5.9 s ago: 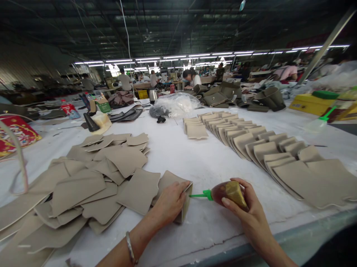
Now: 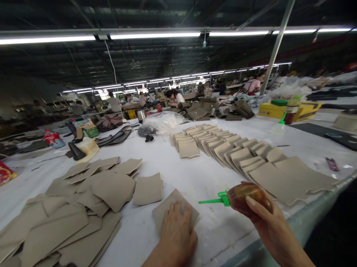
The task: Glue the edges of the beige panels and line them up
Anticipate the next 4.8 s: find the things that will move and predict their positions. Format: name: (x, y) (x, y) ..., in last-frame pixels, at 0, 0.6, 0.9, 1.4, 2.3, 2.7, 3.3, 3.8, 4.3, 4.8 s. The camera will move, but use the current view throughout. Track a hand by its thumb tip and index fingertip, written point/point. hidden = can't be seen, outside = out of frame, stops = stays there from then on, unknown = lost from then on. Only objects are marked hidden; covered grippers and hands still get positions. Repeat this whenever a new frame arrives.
glue bottle with green nozzle: (245, 199) (238, 207) (233, 206) (218, 201) (220, 206) (220, 212) (219, 224) (219, 222) (220, 211) (220, 199)
beige panel: (175, 211) (170, 211) (168, 208) (166, 207) (166, 207) (166, 209) (165, 214) stops
left hand: (189, 234)/(189, 209) (181, 231)/(184, 221) (177, 217)/(184, 208) (177, 213)/(188, 204) (180, 214)/(189, 204) (181, 213)/(188, 202) (179, 212)/(186, 200) stops
right hand: (247, 195)/(243, 184) (235, 207)/(238, 191) (228, 206)/(233, 189) (211, 206)/(218, 186) (213, 208)/(219, 190) (215, 212)/(219, 194) (215, 225)/(218, 205) (216, 227)/(220, 207) (217, 214)/(223, 197) (216, 200)/(222, 187)

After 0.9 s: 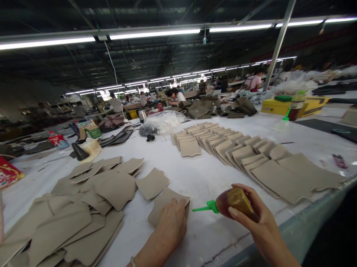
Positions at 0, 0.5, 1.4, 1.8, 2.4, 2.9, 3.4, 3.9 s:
glue bottle with green nozzle: (234, 204) (219, 199) (221, 204) (221, 210) (220, 222) (220, 220) (221, 209) (221, 197)
left hand: (178, 215)/(186, 207) (178, 211)/(189, 202) (181, 212)/(190, 202) (182, 211)/(190, 201) (180, 210)/(187, 199) stops
right hand: (229, 204)/(234, 187) (212, 204)/(218, 184) (214, 206)/(220, 188) (216, 210)/(221, 192) (216, 223)/(220, 203) (217, 225)/(221, 205) (218, 212)/(224, 195) (217, 198)/(223, 185)

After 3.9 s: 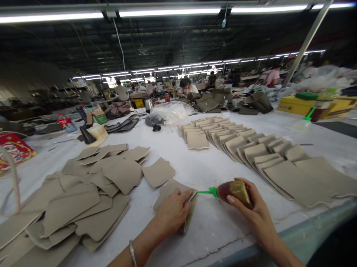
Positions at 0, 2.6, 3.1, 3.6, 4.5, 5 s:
glue bottle with green nozzle: (233, 193) hidden (249, 199) (252, 208) (232, 203) (232, 202)
beige panel: (175, 200) (202, 144) stops
beige panel: (158, 172) (180, 204) (179, 210) (174, 206) (172, 200) (172, 200)
left hand: (189, 201)/(194, 191) (190, 236)/(189, 205) (183, 226)/(185, 219) (192, 227)/(190, 209) (185, 209)/(196, 200) (189, 207)/(196, 199)

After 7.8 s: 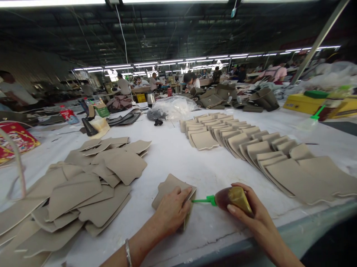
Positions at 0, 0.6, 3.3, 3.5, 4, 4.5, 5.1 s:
glue bottle with green nozzle: (231, 200) (232, 196) (260, 192) (263, 197) (261, 202) (234, 192) (232, 191)
beige panel: (173, 196) (174, 195) (214, 145) stops
beige panel: (127, 165) (127, 165) hidden (186, 201) (183, 196) (181, 194) (181, 193)
right hand: (230, 201)/(233, 186) (230, 195)/(233, 182) (274, 186)/(257, 181) (274, 189)/(260, 184) (261, 201)/(261, 184) (225, 193)/(233, 175) (225, 192)/(232, 176)

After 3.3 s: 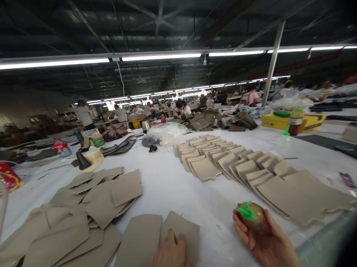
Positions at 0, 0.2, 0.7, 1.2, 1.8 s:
glue bottle with green nozzle: (253, 218) (255, 223) (251, 229) (225, 221) (224, 220)
beige panel: hidden (181, 239) (178, 232) (176, 230) (176, 229)
right hand: (262, 210)/(248, 206) (261, 213)/(249, 208) (249, 229)/(249, 208) (217, 224)/(223, 201) (218, 222)/(223, 203)

